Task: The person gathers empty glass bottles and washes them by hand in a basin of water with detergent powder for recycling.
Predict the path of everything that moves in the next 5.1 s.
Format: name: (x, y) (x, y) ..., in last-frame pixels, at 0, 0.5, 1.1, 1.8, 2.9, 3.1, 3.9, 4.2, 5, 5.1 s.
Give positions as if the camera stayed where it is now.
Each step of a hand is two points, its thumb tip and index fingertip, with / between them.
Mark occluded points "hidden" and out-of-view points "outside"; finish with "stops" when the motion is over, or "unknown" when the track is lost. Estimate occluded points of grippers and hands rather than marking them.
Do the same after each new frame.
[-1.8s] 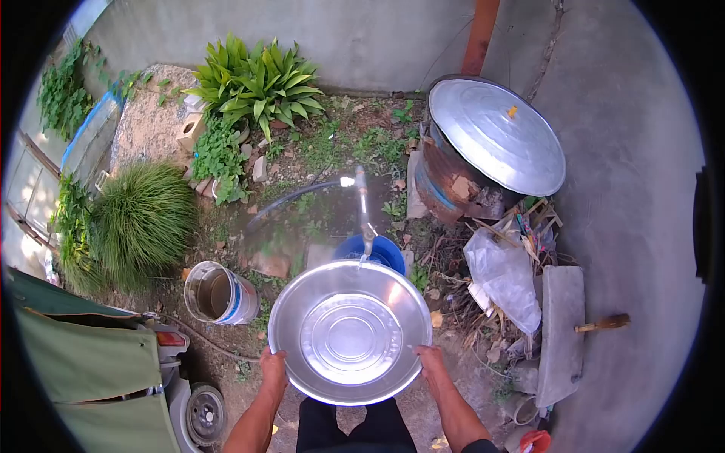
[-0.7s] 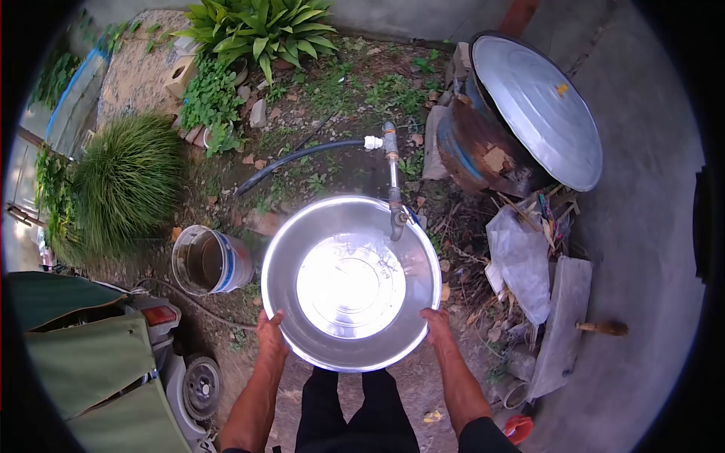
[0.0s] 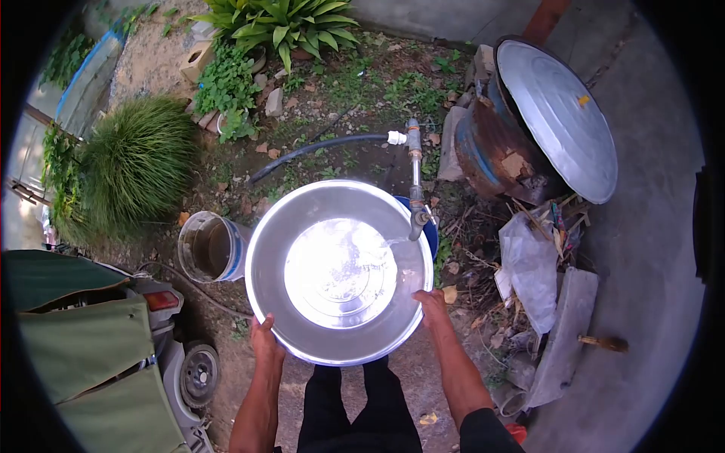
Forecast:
large stainless steel basin: (339, 273) (330, 290) (355, 286) (316, 277) (254, 307) (196, 254) (224, 275) (268, 305) (279, 340) (282, 341)
left hand: (272, 315)/(266, 305) (266, 330)/(260, 319) (289, 320)/(286, 311) (253, 311)/(252, 302) (198, 344)/(200, 334) (125, 260)/(129, 244) (164, 241)/(168, 220) (206, 316)/(203, 303) (226, 399)/(224, 392) (229, 399)/(225, 391)
right hand: (414, 296)/(414, 293) (406, 314)/(406, 312) (432, 316)/(433, 309) (388, 309)/(392, 302) (315, 316)/(315, 314) (276, 281)/(278, 281) (285, 334)/(285, 331) (334, 341)/(337, 341) (409, 272)/(410, 269) (407, 271)/(408, 271)

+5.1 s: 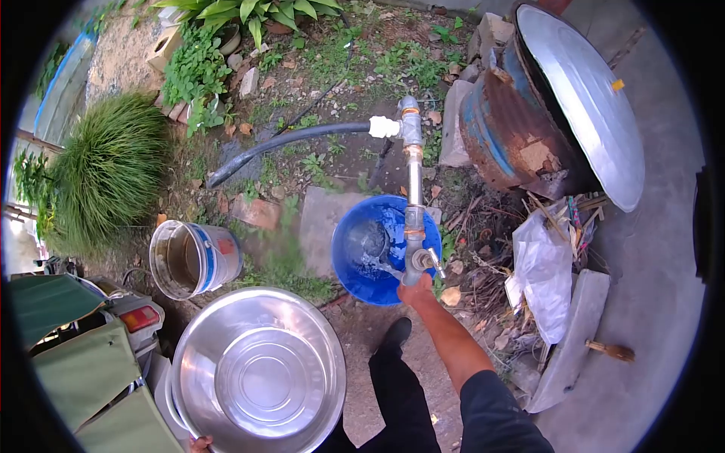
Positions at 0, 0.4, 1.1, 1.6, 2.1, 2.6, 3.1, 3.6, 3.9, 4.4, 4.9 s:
large stainless steel basin: (259, 373) (268, 368) (282, 364) (292, 349) (295, 354) (287, 372) (289, 383) (268, 397) (302, 360) (347, 292) (366, 256)
metal ladle with pink handle: (376, 248) (376, 252) (387, 259) (391, 258) (390, 258) (390, 258) (390, 258) (390, 258) (390, 258) hidden hidden
left hand: (209, 439)/(205, 427) (220, 434)/(215, 423) (231, 429)/(222, 411) (234, 417)/(224, 393) (243, 422)/(232, 401) (258, 445)/(250, 428) (280, 452)/(279, 436) outside/(265, 449) (287, 443)/(278, 423) (289, 367)/(287, 351) (286, 301)/(291, 288)
right hand: (402, 284)/(404, 283) (398, 285)/(401, 286) (412, 281)/(414, 284) (408, 288)/(410, 291) (383, 295)/(387, 296) (362, 367)/(360, 363) (350, 379)/(353, 376) (328, 392)/(332, 389) (386, 355)/(384, 352) (432, 318)/(429, 309) (431, 314)/(430, 304)

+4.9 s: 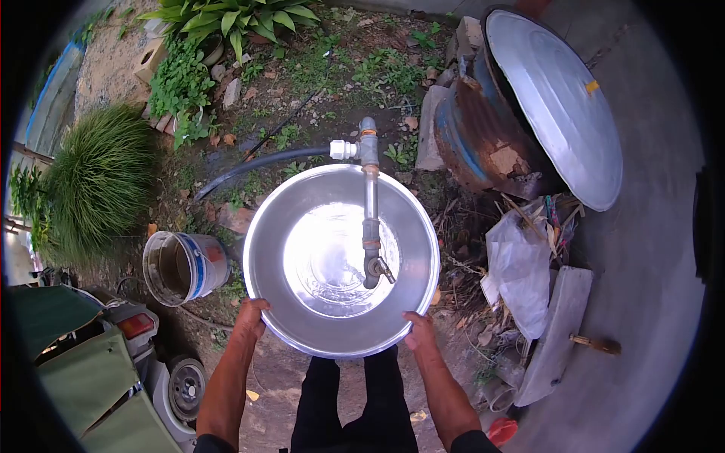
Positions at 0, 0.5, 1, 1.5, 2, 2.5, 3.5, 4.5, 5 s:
left hand: (269, 304)/(273, 292) (276, 290)/(276, 285) (276, 286)/(276, 284) (263, 278)/(266, 277) (286, 278)/(281, 274) (329, 266)/(340, 264) (311, 284)/(322, 288) (264, 295)/(262, 291) (267, 294)/(264, 289)
right hand: (403, 313)/(403, 304) (407, 305)/(409, 297) (406, 306)/(408, 298) (423, 297)/(424, 293) (406, 274)/(403, 268) (355, 245)/(347, 253) (399, 252)/(398, 248) (346, 279)/(345, 273) (394, 292)/(392, 287)

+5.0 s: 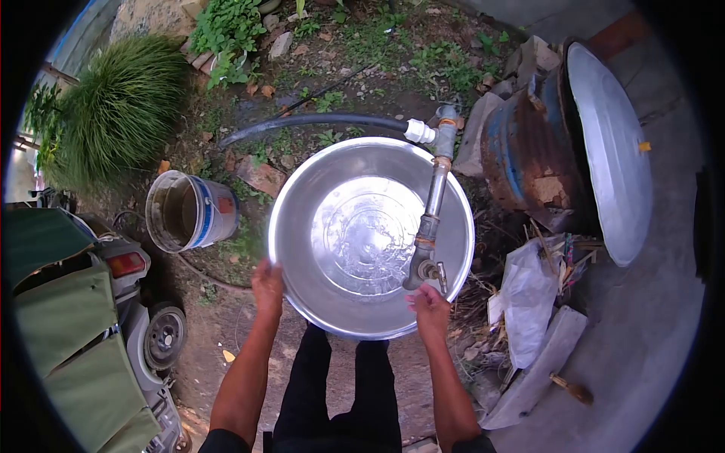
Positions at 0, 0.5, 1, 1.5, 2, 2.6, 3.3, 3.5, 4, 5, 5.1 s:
right hand: (415, 293)/(413, 286) (430, 290)/(442, 262) (445, 285)/(426, 264) (448, 288)/(419, 279) (434, 291)/(426, 269) (441, 289)/(435, 248) (441, 286)/(432, 246) (442, 286)/(431, 248) (441, 287)/(429, 249) (443, 287)/(426, 252) (443, 287)/(425, 254)

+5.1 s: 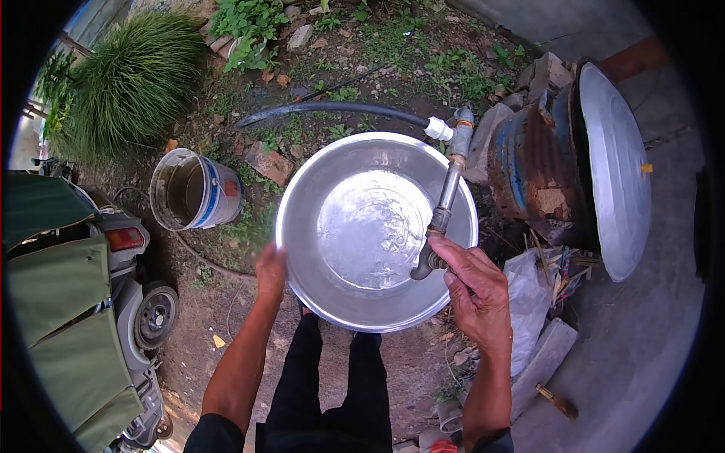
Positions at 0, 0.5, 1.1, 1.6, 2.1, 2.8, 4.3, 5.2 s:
right hand: (452, 276)/(440, 241) (453, 275)/(436, 247) (458, 281)/(431, 258) (455, 282)/(429, 267) (452, 277)/(428, 264) (454, 276)/(459, 231) (424, 279)/(419, 279) (414, 279)/(416, 274)

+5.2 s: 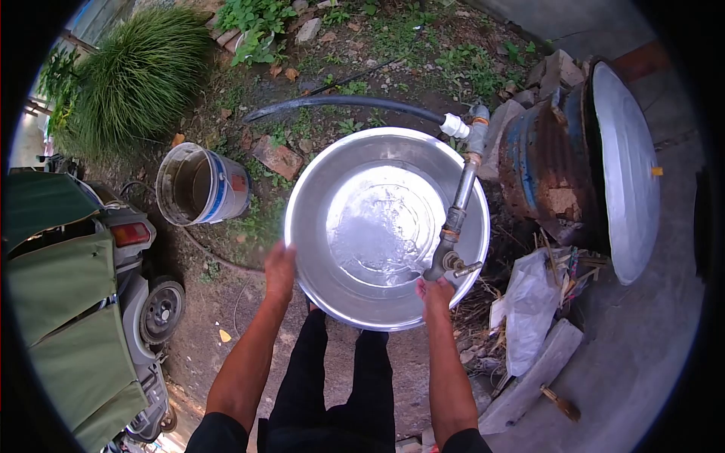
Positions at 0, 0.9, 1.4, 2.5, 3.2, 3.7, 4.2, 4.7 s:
left hand: (293, 246)/(295, 242) (294, 245)/(294, 243) (292, 246)/(295, 245) (275, 244)/(279, 254) (281, 246)/(288, 253) (281, 247)/(290, 253) (278, 252)/(288, 264) (318, 244)/(332, 254)
right hand: (424, 277)/(426, 272) (421, 276)/(422, 274) (413, 278)/(413, 275) (303, 253)/(295, 254) (388, 245)/(386, 249) (416, 275)/(412, 277) (427, 271)/(426, 269) (331, 263)/(319, 265)

